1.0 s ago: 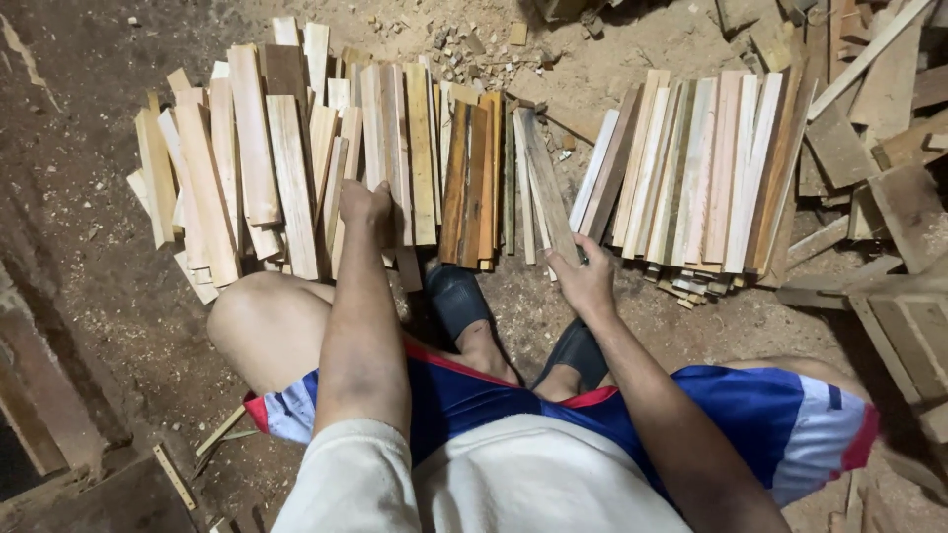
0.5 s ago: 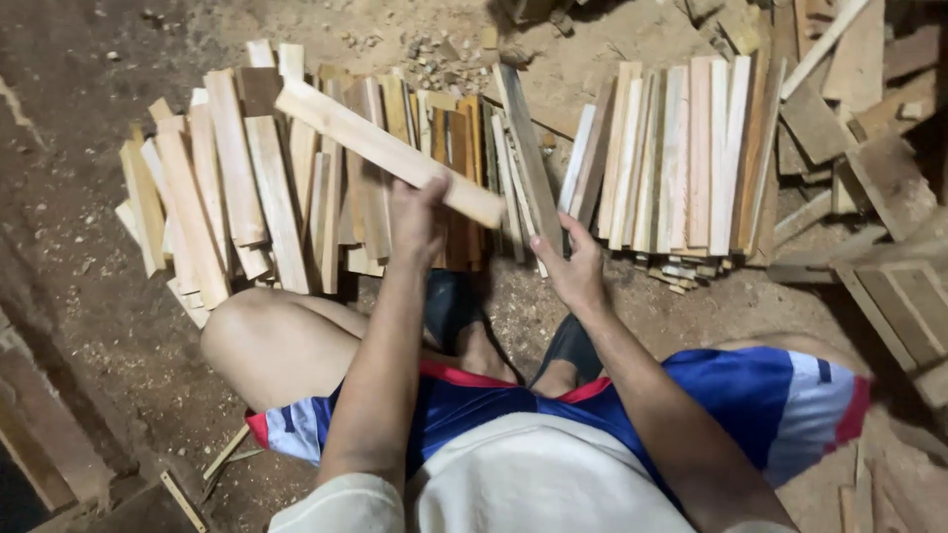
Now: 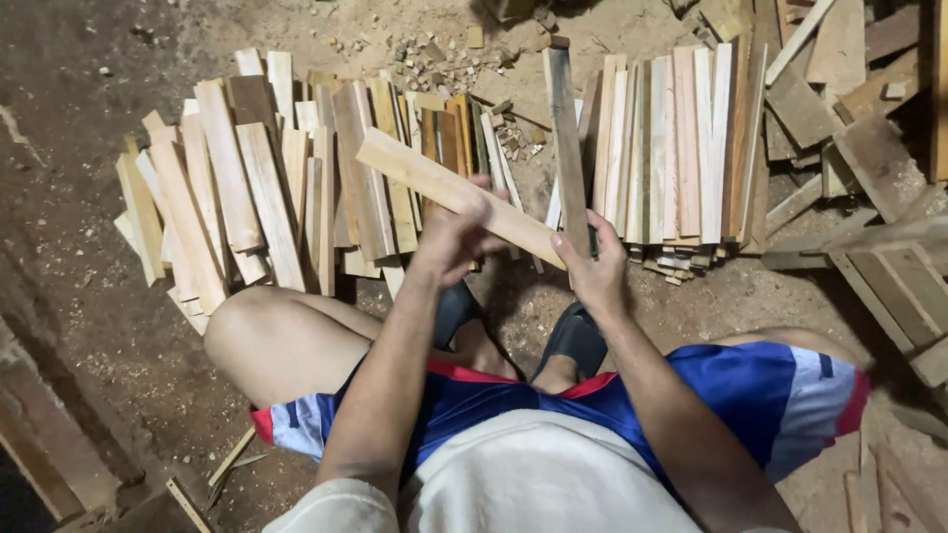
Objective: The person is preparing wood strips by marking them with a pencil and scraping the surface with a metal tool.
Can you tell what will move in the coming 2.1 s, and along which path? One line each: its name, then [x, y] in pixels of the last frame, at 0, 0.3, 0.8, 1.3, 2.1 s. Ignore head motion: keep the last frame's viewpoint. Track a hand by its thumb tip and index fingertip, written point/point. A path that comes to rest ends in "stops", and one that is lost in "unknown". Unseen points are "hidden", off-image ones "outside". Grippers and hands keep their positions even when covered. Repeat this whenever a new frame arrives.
pale wood strip: [462, 200] [466, 194] [480, 190] [483, 194] [489, 196]
dark wooden template with end block: [567, 148] [496, 176] [468, 204] [470, 209] [473, 212]
dark green pencil: hidden [570, 251] [561, 263] [570, 264] [601, 252]
left hand: [481, 198]/[480, 175] [534, 240]/[532, 209] [529, 240]/[526, 205] [535, 238]/[530, 202] [552, 270]/[550, 238]
right hand: [553, 237]/[584, 210] [542, 259]/[556, 222] [534, 267]/[546, 237] [543, 265]/[560, 227] [573, 223]/[550, 233]

